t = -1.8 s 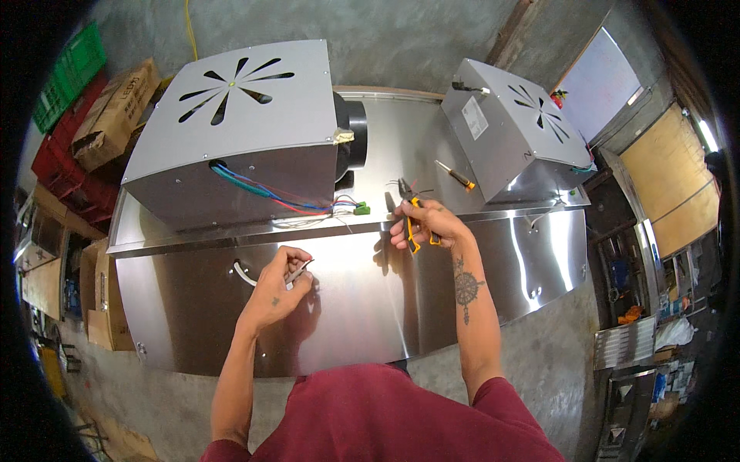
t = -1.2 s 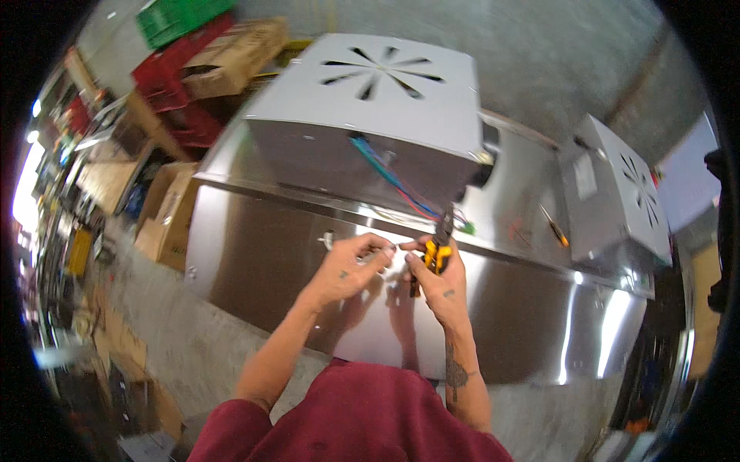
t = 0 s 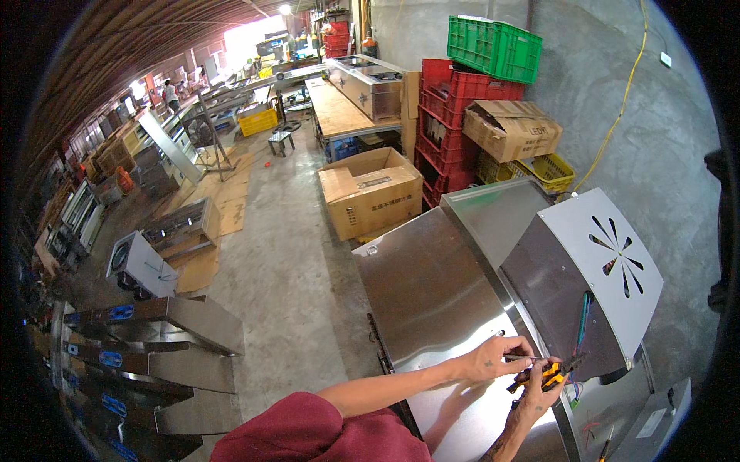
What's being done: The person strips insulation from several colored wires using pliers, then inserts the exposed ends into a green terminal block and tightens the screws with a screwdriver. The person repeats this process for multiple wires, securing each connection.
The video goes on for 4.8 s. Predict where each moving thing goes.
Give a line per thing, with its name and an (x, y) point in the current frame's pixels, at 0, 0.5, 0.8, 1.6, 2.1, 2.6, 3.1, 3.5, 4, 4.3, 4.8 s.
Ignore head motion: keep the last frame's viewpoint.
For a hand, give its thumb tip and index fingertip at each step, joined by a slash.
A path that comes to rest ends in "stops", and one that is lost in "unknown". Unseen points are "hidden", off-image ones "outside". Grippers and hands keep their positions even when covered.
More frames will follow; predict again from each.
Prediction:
yellow and black pliers: (550, 373) (555, 383) (554, 386) (518, 396) (513, 392) (514, 393) stops
left hand: (528, 365)/(528, 360) (532, 374)/(533, 368) (529, 374)/(532, 369) (524, 368)/(520, 366) (524, 374)/(521, 369) (521, 378)/(519, 373) (525, 378)/(526, 370) stops
right hand: (539, 364)/(552, 358) (544, 371)/(557, 367) (541, 376)/(554, 369) (510, 397)/(508, 408) (505, 394)/(493, 390) (506, 392)/(492, 391) (513, 393)/(495, 390) (506, 393)/(493, 390) (511, 391)/(497, 397) stops

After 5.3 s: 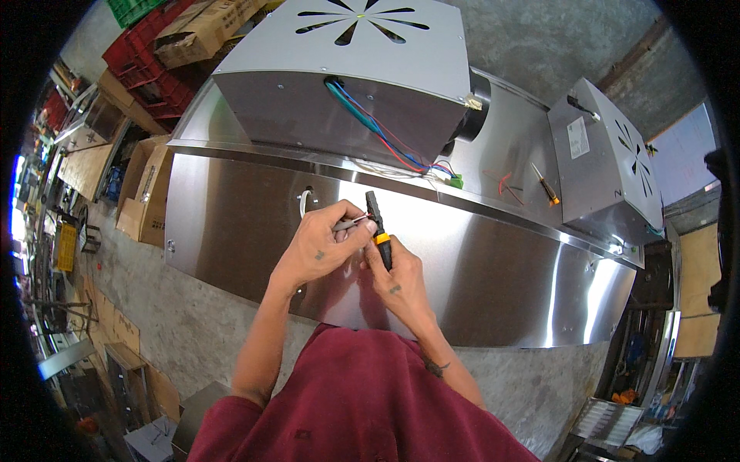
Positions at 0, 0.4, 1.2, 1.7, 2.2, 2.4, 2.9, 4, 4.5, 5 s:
yellow and black pliers: (380, 234) (375, 234) (398, 213) (379, 202) (391, 198) (407, 198) (407, 197) (383, 221) stops
white sheathed cable: (327, 229) (311, 218) (308, 210) (303, 199) (308, 221) (311, 222) (313, 224) (333, 211) stops
left hand: (372, 227)/(360, 227) (379, 229)/(354, 236) (370, 209)/(345, 220) (350, 203)/(315, 217) (360, 221)/(349, 211) (364, 220)/(355, 208) (373, 228)/(364, 210) (369, 205)/(365, 195) stops
right hand: (365, 247)/(376, 259) (363, 249)/(369, 256) (379, 225)/(381, 232) (354, 223)/(361, 222) (363, 220)/(369, 212) (374, 217)/(378, 208) (375, 212)/(381, 209) (375, 232)/(365, 236) stops

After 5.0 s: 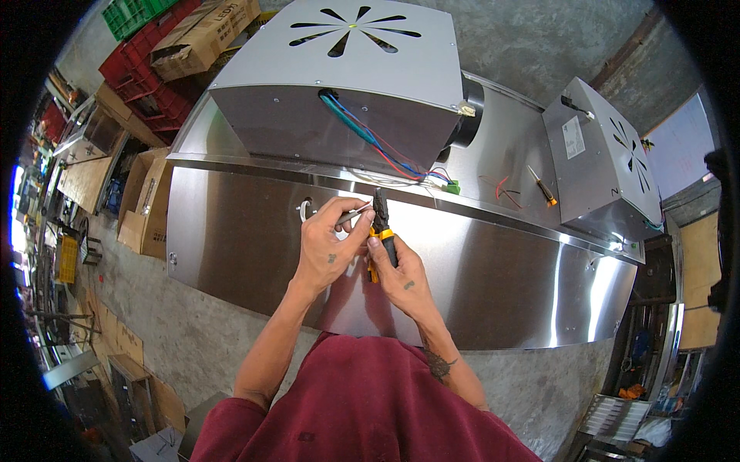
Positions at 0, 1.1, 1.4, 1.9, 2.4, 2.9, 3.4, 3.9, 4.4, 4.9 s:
yellow and black pliers: (382, 230) (381, 234) (379, 230) (374, 233) (386, 225) (393, 210) (397, 212) (410, 210) stops
white sheathed cable: (332, 222) (330, 226) (330, 223) (310, 223) (309, 225) (311, 235) (315, 235) (322, 231) (325, 227) (325, 223)
left hand: (368, 217)/(364, 206) (367, 222)/(361, 212) (365, 218)/(358, 209) (378, 235)/(358, 239) (369, 220)/(348, 233) (360, 227)/(344, 232) (367, 232)/(357, 225) (370, 220)/(362, 212) (369, 220)/(369, 219) (366, 220)/(370, 218)
right hand: (371, 242)/(366, 249) (370, 244)/(378, 260) (367, 240)/(377, 256) (366, 251)/(376, 253) (374, 234)/(378, 247) (366, 230)/(371, 221) (370, 231)/(375, 221) (378, 226)/(386, 219) (379, 225)/(386, 221) (380, 220)/(386, 219)

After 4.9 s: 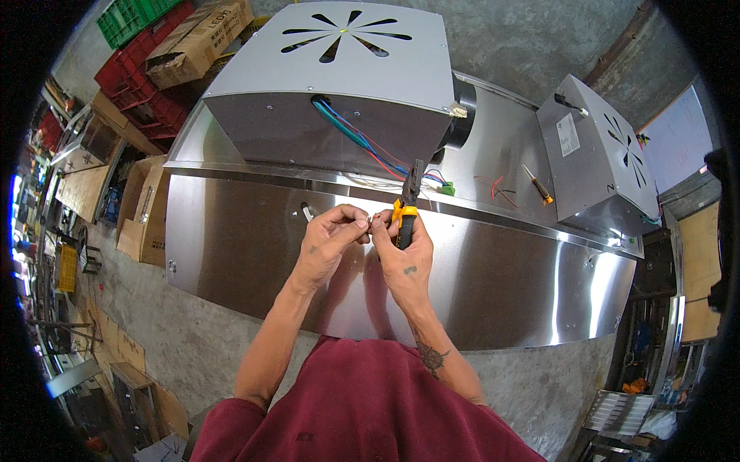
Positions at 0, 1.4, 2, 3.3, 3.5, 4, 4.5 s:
yellow and black pliers: (407, 209) (408, 210) (412, 211) (386, 233) stops
white sheathed cable: (321, 228) (323, 229) (325, 229) (336, 226) stops
right hand: (375, 223)/(382, 222) (378, 223)/(385, 223) (381, 223)/(386, 223) (378, 244)/(371, 251) stops

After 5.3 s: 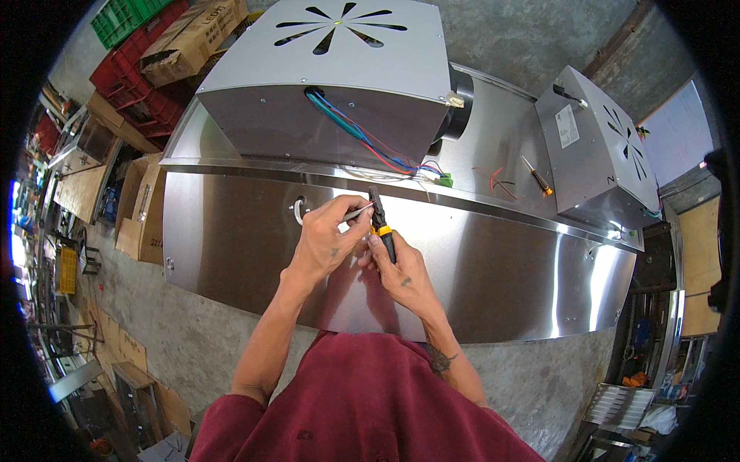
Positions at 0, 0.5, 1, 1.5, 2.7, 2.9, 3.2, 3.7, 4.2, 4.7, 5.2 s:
yellow and black pliers: (382, 228) (382, 227) (368, 225) (378, 220) (522, 177) (515, 165) (501, 152) stops
white sheathed cable: (332, 222) (323, 229) (306, 220) (304, 216) (311, 217) (307, 227) (298, 212) (312, 218) (329, 227) (323, 217) (324, 221)
left hand: (368, 214)/(363, 205) (377, 228)/(360, 216) (375, 219)/(355, 230) (363, 202)/(333, 218) (329, 223)/(321, 213) (326, 222)/(319, 215) (320, 211)/(317, 203) (338, 210)/(337, 206) (358, 212)/(357, 206) (351, 205)/(354, 201) (352, 208)/(355, 208)
right hand: (371, 238)/(371, 249) (368, 238)/(368, 245) (361, 239)/(361, 245) (369, 231)/(364, 237) (514, 186)/(522, 190) (509, 176)/(520, 172) (498, 160)/(508, 155) (419, 203)/(417, 196) (368, 208)/(366, 206) (365, 204)/(363, 203) (369, 211)/(364, 207)

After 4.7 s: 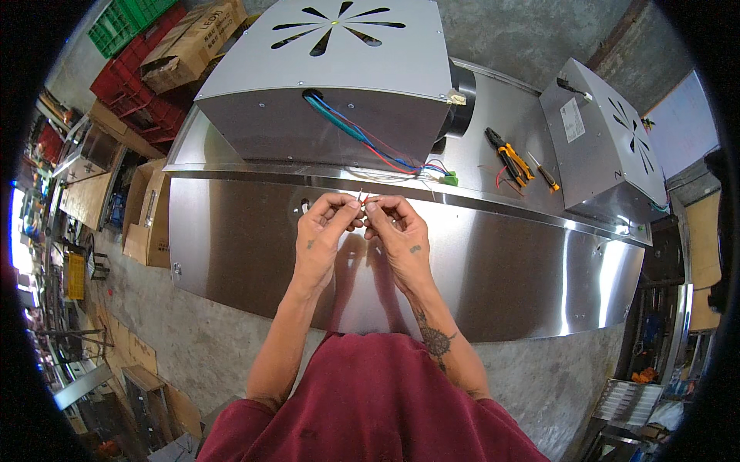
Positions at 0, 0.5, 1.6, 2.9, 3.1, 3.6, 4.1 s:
white sheathed cable: (326, 221) (328, 225) (330, 226) (320, 207) (324, 210) (316, 228) (319, 234)
green terminal block with colored wires: (449, 179) (449, 179) (449, 179) (449, 179) (456, 177) (403, 232) (378, 202)
left hand: (355, 207)/(357, 204) (355, 211)/(359, 211) (359, 218)/(355, 206) (340, 208)/(339, 200) (343, 212)/(342, 202) (340, 222)/(338, 213) (348, 222)/(346, 213)
right hand: (369, 207)/(367, 205) (372, 214)/(368, 209) (372, 208)/(367, 209) (450, 180)/(463, 166) (450, 179)/(458, 175) (416, 226)/(405, 212) (386, 206)/(382, 191)

